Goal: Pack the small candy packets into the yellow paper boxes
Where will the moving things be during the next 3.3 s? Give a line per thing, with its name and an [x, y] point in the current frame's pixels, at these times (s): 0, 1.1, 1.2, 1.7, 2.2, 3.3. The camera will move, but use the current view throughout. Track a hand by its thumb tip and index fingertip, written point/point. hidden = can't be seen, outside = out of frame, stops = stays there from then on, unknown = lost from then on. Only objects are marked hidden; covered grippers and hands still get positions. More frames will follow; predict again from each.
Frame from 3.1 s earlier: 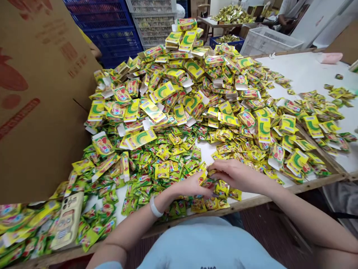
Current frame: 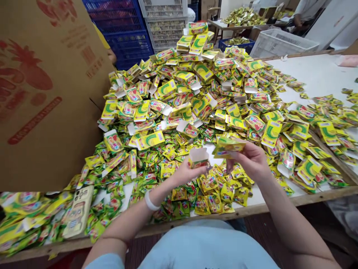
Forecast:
yellow paper candy box: [199, 158] [213, 184] [228, 166] [274, 148] stops
yellow paper candy box: [151, 140] [151, 140] [151, 140] [151, 140] [151, 140] [192, 166]
bunch of small candy packets: hidden hidden hidden [187, 149] [195, 157] hidden
left hand: [213, 173]/[209, 167] [224, 198]/[222, 171] [211, 177]/[207, 157] [180, 157]/[181, 149] [190, 156]/[193, 153] [192, 157]/[201, 154]
right hand: [227, 155]/[223, 153] [224, 185]/[221, 190] [245, 163]/[241, 165] [192, 151]/[190, 153] [197, 159]/[199, 153] [208, 192]/[196, 191]

